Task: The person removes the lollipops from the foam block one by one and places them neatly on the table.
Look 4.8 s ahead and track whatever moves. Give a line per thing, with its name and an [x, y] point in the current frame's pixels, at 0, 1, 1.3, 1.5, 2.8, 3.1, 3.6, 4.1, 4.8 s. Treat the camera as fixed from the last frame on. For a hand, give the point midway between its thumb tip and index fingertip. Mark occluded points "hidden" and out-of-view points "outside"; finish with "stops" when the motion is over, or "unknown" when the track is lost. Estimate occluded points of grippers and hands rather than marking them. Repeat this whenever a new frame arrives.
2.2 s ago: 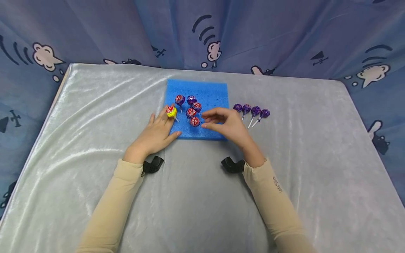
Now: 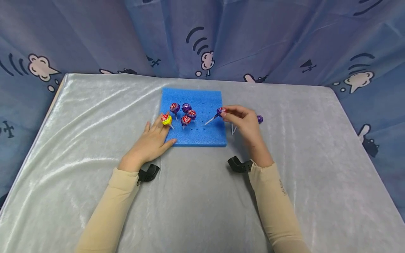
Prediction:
purple lollipop with red label: [220, 112] [249, 110] [256, 111] [264, 113] [266, 122] stops
right hand: [229, 112] [259, 108] [266, 109] [272, 111] [276, 120] [275, 121] [276, 120] [271, 108] [238, 109]

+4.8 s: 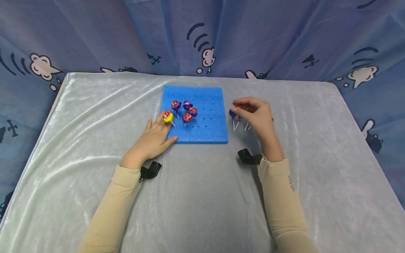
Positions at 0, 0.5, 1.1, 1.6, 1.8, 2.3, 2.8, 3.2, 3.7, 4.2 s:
purple lollipop with red label: [193, 112] [193, 112] [195, 112] [201, 111] [203, 110] [210, 109] [226, 106] [239, 102] [248, 101] [257, 101]
right hand: [239, 106] [210, 111] [202, 112] [209, 111] [212, 110] [218, 110] [235, 104] [248, 101] [258, 100] [267, 100]

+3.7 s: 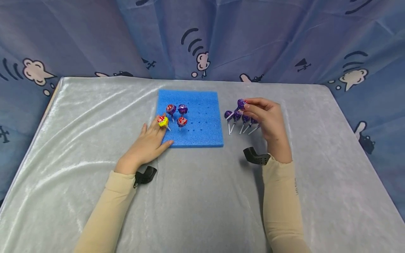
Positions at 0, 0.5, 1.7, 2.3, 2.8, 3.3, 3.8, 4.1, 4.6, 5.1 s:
purple lollipop with red label: [242, 104] [250, 104] [228, 134] stops
right hand: [252, 103] [260, 103] [239, 131] [237, 133] [243, 131] [222, 122] [193, 123] [188, 124] [191, 124] [193, 123]

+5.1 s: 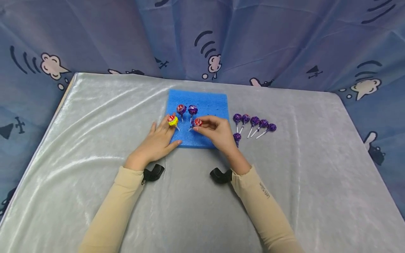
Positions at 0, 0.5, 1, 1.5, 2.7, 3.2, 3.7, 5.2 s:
purple lollipop with red label: [196, 123] [197, 123] [200, 120] [213, 119] [255, 120] [252, 132] [249, 135] [246, 137]
right hand: [202, 124] [204, 124] [207, 122] [219, 121] [259, 122] [258, 132] [256, 135] [254, 135]

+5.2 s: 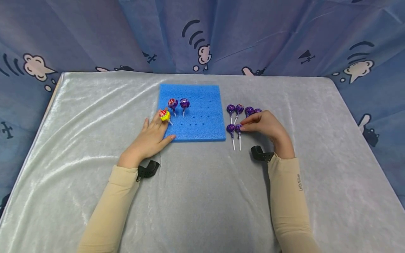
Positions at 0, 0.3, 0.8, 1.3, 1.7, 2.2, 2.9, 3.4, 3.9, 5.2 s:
dark purple lollipop: [184, 103] [184, 103] [184, 103] [184, 103] [184, 103] [185, 104] [186, 103] [193, 99] [202, 98] [228, 106]
right hand: [247, 126] [251, 123] [237, 116] [208, 109] [198, 106] [195, 104] [194, 102] [201, 99] [209, 98] [236, 106]

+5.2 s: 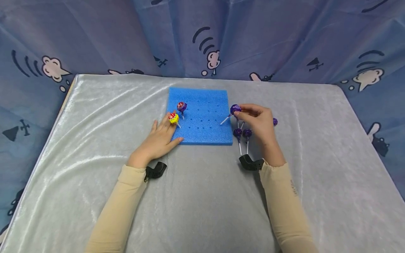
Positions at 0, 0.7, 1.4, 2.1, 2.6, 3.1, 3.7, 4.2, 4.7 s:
dark purple lollipop: [235, 110] [252, 117] [259, 132] stops
right hand: [243, 110] [259, 116] [267, 130] [265, 132] [267, 132] [266, 126] [250, 119] [236, 114] [218, 113]

